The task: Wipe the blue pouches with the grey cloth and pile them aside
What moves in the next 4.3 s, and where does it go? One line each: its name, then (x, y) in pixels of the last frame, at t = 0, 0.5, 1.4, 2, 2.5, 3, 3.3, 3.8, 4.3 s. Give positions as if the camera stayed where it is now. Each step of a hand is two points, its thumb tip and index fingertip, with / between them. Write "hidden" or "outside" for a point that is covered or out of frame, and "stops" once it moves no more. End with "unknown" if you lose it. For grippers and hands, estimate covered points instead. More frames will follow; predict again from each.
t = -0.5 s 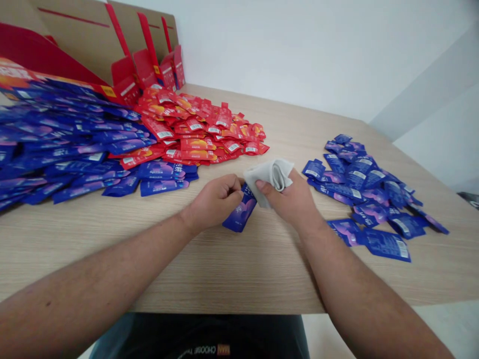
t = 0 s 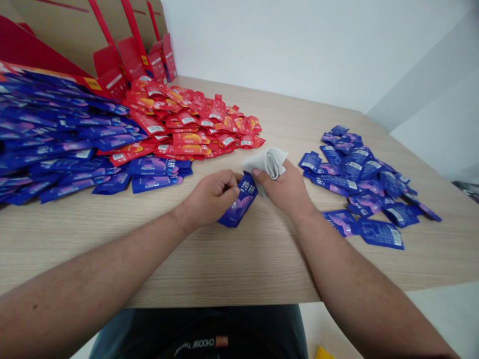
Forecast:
folded grey cloth: (265, 166) (253, 179) (238, 189) (233, 194) (246, 180) (273, 163) (225, 208) (247, 183) (253, 176)
blue pouch: (239, 202) (232, 198) (232, 174) (235, 170) (232, 190) (235, 188) (227, 175) (222, 176) (232, 173)
left hand: (240, 190)/(231, 193) (233, 179)/(226, 184) (231, 173)/(221, 178) (232, 171)/(221, 177) (236, 176)/(225, 179) (238, 177)/(226, 181) (225, 168)/(216, 172) (232, 168)/(233, 172) (231, 163)/(227, 169)
right hand: (256, 168)/(260, 162) (240, 183)/(244, 174) (232, 199)/(232, 192) (228, 206)/(227, 196) (240, 187)/(244, 180) (257, 168)/(261, 160) (227, 211)/(226, 202) (238, 185)/(240, 176) (243, 178)/(248, 171)

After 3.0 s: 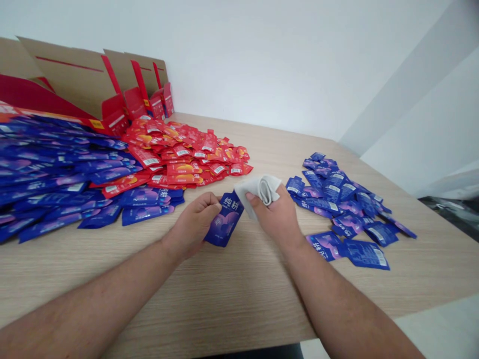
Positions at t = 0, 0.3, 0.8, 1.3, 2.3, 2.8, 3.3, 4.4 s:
folded grey cloth: (259, 192) (216, 238) (236, 212) (242, 204) (241, 203) (240, 203) (255, 194) (233, 198)
blue pouch: (225, 218) (217, 205) (212, 206) (222, 203) (223, 219) (219, 217) (169, 174) (131, 196)
left hand: (227, 207)/(216, 210) (215, 198)/(207, 202) (222, 197)/(223, 201) (220, 194)/(217, 199) (223, 206)/(216, 208) (222, 206)/(216, 206) (154, 184)/(147, 180) (319, 248)/(311, 246)
right hand: (245, 197)/(248, 190) (218, 241)/(217, 231) (228, 214)/(230, 205) (232, 207)/(237, 199) (231, 212)/(233, 203) (236, 210)/(240, 202) (246, 197)/(252, 192) (232, 203)/(233, 200)

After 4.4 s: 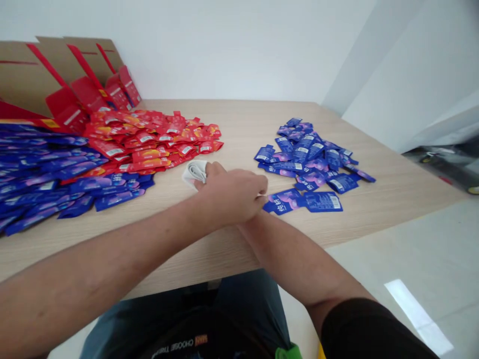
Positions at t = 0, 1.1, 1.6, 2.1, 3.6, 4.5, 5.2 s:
folded grey cloth: (195, 174) (199, 190) (218, 168) (206, 172) (211, 164) (195, 185) (198, 183)
blue pouch: (283, 202) (242, 153) (188, 189) (192, 185) (189, 200) hidden (179, 176)
left hand: (263, 200)/(258, 200) (228, 152)/(224, 145) (186, 173)/(177, 176) (188, 178)/(184, 182) (187, 189)/(178, 193) unknown
right hand: (195, 178)/(196, 175) (191, 179)/(192, 169) (211, 162)/(210, 164) (195, 170)/(200, 168) (200, 167)/(208, 160) (191, 196)/(195, 189) (193, 195)/(199, 188)

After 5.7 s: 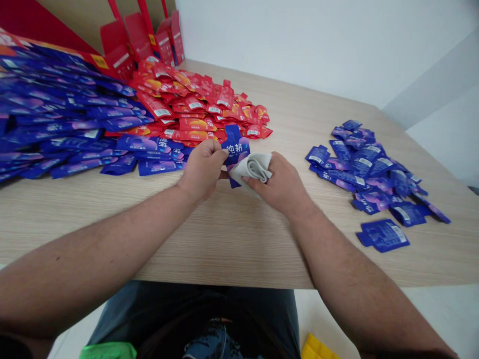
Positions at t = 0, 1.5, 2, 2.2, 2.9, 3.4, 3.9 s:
folded grey cloth: (251, 170) (267, 161) (264, 160) (257, 167) (270, 158) (243, 180) (241, 177)
blue pouch: (236, 158) (241, 161) (244, 173) (242, 178) (249, 190) (245, 165) (240, 150)
left hand: (229, 154)/(220, 157) (237, 153)/(230, 153) (244, 156)/(234, 161) (245, 165)/(236, 165) (249, 178)/(239, 177) (240, 164)/(231, 162) (231, 154)/(223, 157)
right hand: (241, 181)/(247, 174) (262, 152)/(256, 150) (252, 159)/(257, 156) (252, 164)/(257, 156) (261, 158)/(265, 150) (240, 183)/(244, 173) (240, 181)/(245, 171)

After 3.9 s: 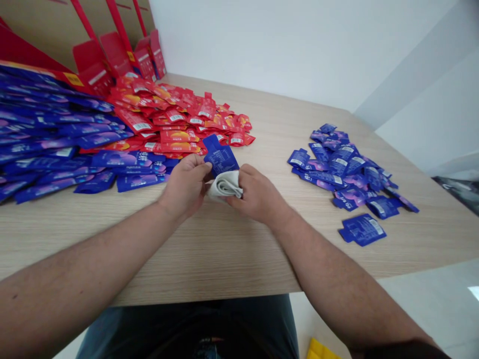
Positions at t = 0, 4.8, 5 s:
folded grey cloth: (225, 186) (231, 173) (247, 162)
blue pouch: hidden (271, 143) (233, 168)
left hand: (213, 165)/(204, 168) (262, 126)/(256, 126) (228, 139)/(220, 137)
right hand: (224, 190)/(228, 179) (228, 173)/(232, 163) (244, 160)/(247, 159)

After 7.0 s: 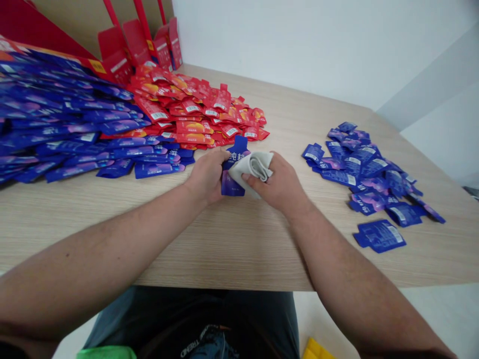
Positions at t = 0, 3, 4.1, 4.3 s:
folded grey cloth: (251, 171) (242, 180) (267, 159) (262, 162)
blue pouch: (234, 170) (242, 158) (246, 180) (245, 184)
left hand: (232, 157)/(228, 157) (237, 156)/(231, 157) (244, 163)/(238, 163) (248, 167)/(241, 166)
right hand: (236, 183)/(241, 174) (236, 182)/(240, 172) (255, 162)/(264, 148) (251, 167)/(258, 154)

